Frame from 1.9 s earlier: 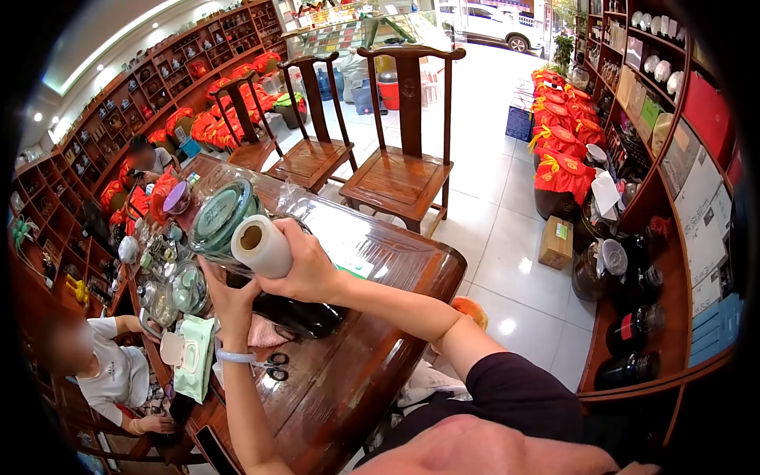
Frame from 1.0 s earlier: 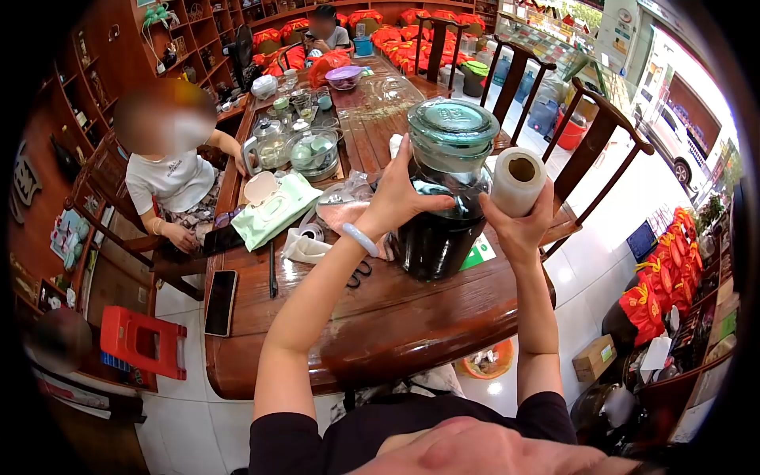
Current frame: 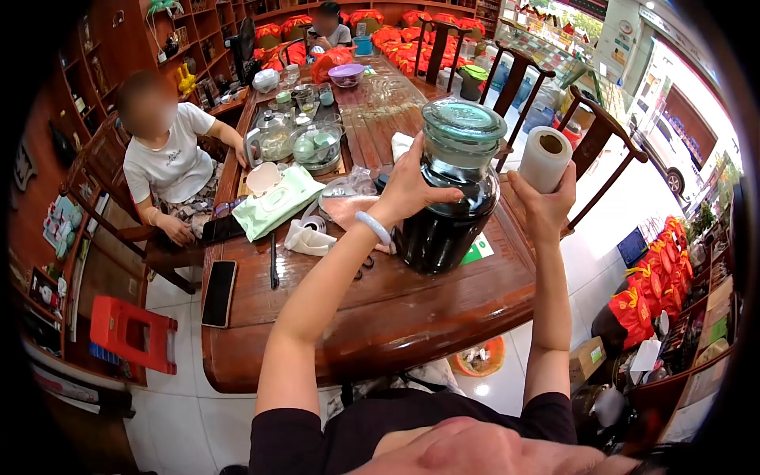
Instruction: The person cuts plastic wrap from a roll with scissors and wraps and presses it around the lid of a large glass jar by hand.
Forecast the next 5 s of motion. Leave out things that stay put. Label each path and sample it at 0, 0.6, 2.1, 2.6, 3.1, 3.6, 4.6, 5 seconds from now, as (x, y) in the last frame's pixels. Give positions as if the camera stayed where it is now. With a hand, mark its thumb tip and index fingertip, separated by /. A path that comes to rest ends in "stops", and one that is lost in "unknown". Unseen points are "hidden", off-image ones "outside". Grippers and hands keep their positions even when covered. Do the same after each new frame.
roll of plastic wrap: (545, 159) (540, 139) (498, 135) (493, 143) (494, 148) (510, 146) (509, 135) (505, 115)
left hand: (460, 197)/(422, 131) (461, 195)/(431, 133) (418, 188)/(407, 156) (487, 89)/(489, 83) (397, 89)/(400, 90) (374, 106)/(374, 104) (501, 124)/(521, 125) (495, 116)/(512, 121)
right hand: (509, 173)/(546, 151) (509, 152)/(541, 135) (484, 157)/(497, 125) (485, 159)/(492, 129) (482, 162)/(494, 135) (496, 162)/(502, 137) (497, 154)/(496, 147) (496, 153)/(491, 157)

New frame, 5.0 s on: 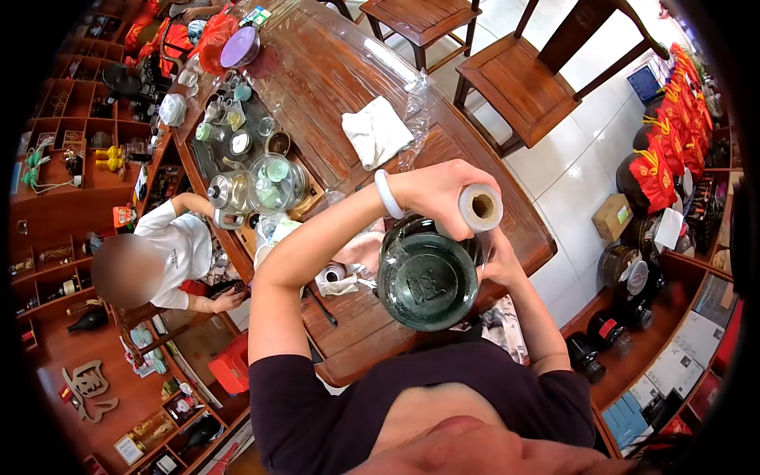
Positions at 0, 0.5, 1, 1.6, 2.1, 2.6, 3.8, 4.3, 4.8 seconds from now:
roll of plastic wrap: (480, 208) (483, 209) (478, 206) (457, 206) (463, 201) (453, 201) (449, 195) stops
left hand: (464, 234)/(492, 209) (466, 235)/(495, 207) (461, 230)/(493, 205) (443, 237)/(478, 204) (450, 225)/(477, 176) (391, 267)/(406, 239) (403, 277)/(405, 268) (415, 270)/(409, 262) (419, 261)/(406, 243)
right hand: (469, 284)/(470, 204) (497, 233)/(505, 201) (500, 245)/(473, 161) (487, 234)/(430, 175) (475, 233)/(429, 180) (483, 239)/(426, 188) (473, 226)/(424, 179) (471, 233)/(424, 183) (478, 228)/(422, 184)

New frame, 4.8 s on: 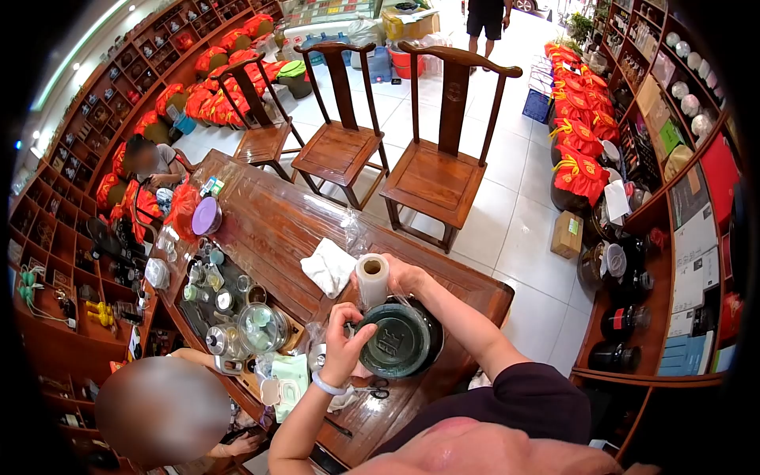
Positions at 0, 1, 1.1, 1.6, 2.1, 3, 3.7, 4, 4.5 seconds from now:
roll of plastic wrap: (372, 279) (372, 278) (373, 277) (371, 279) (371, 280) (369, 282) (355, 278) (342, 286) (333, 317)
left hand: (373, 328)/(359, 319) (359, 348)/(355, 337) (366, 345)/(361, 333) (365, 322)/(368, 315) (357, 312)/(373, 306) (357, 331)/(340, 297) (370, 296)/(367, 265) (351, 304)/(352, 277) (346, 338)/(343, 305)
right hand: (398, 286)/(358, 279) (394, 282)/(358, 275) (394, 282)/(358, 276) (392, 287)/(353, 278) (395, 284)/(356, 277) (390, 287)/(353, 277) (396, 281)/(363, 261) (441, 336)/(393, 282) (422, 379)/(392, 295)

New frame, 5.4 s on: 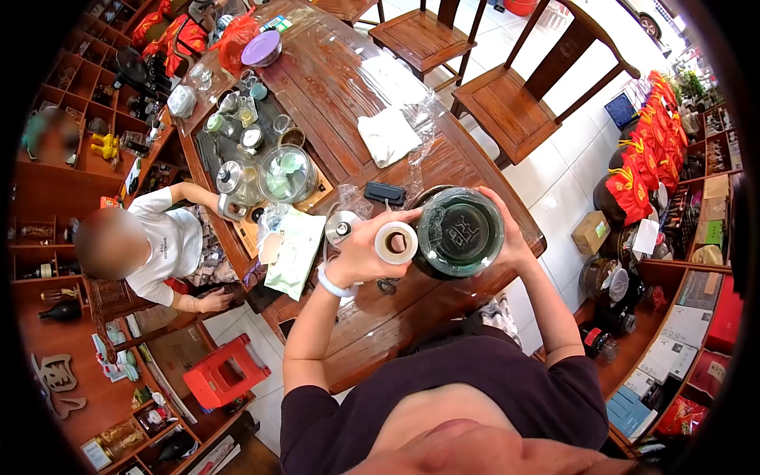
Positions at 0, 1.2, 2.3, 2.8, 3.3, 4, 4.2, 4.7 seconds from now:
roll of plastic wrap: (395, 243) (419, 278) (462, 294) (484, 287) (504, 264) (510, 212) (509, 210) (517, 209)
left hand: (409, 260)/(416, 218) (447, 284)/(419, 255) (479, 298)/(426, 267) (494, 308)/(427, 264) (479, 287)/(471, 204) (489, 264)/(496, 197) (498, 254)/(497, 193) (531, 215)/(516, 187)
right hand: (471, 279)/(480, 189) (469, 271)/(480, 187) (469, 320)/(474, 276) (473, 314)/(475, 277) (489, 284)/(504, 251) (498, 244)/(515, 192) (499, 242)/(512, 189) (497, 238)/(518, 186)

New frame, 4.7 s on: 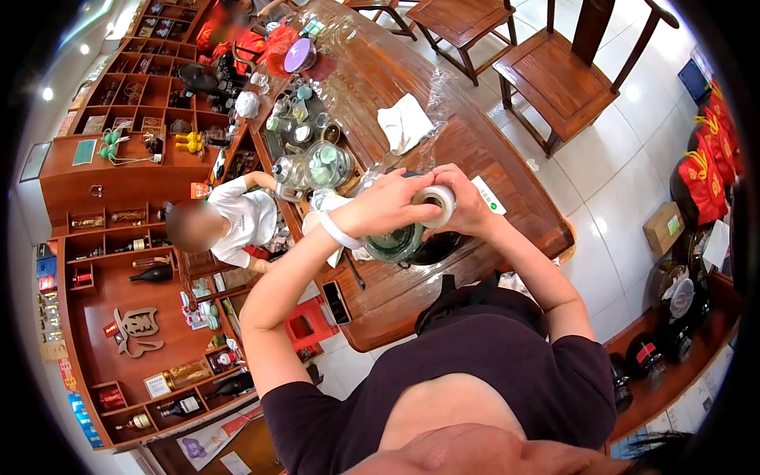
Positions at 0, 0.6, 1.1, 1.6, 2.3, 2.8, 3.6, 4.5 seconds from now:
roll of plastic wrap: (435, 205) (412, 170) (400, 167) (378, 175) (373, 171) (365, 182) (366, 177) (359, 178)
left hand: (434, 213)/(437, 182) (400, 160)/(420, 154) (382, 156)/(405, 153) (368, 165)/(388, 163) (378, 198)/(391, 165) (366, 202)/(377, 178) (369, 199)/(380, 178) (363, 202)/(382, 177)
right hand: (423, 232)/(434, 181) (422, 230)/(436, 163) (400, 267)/(401, 178) (394, 262)/(392, 170) (394, 256)/(385, 181) (390, 258)/(380, 178) (372, 265)/(360, 216) (375, 288)/(354, 252)

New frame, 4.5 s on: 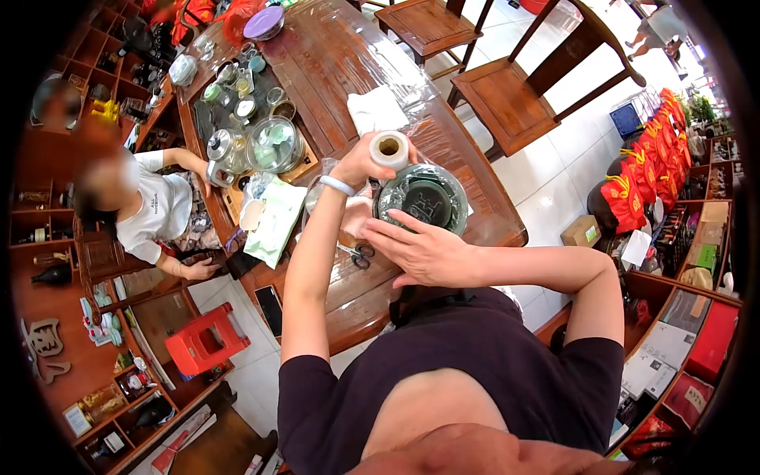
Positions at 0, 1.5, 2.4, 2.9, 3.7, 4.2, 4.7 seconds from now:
roll of plastic wrap: (389, 151) (389, 154) (387, 157) (379, 168) (310, 218) (317, 189) (314, 227)
left hand: (397, 178)/(412, 155) (400, 180)/(411, 154) (391, 181)/(408, 156) (375, 184)/(397, 168) (300, 229)/(332, 220) (307, 193)/(318, 179) (294, 225)/(305, 214)
right hand: (397, 284)/(373, 240) (411, 225)/(437, 158) (433, 204)/(420, 163) (434, 202)/(422, 168) (435, 208)/(421, 174) (432, 160)/(382, 183) (399, 182)/(386, 181)

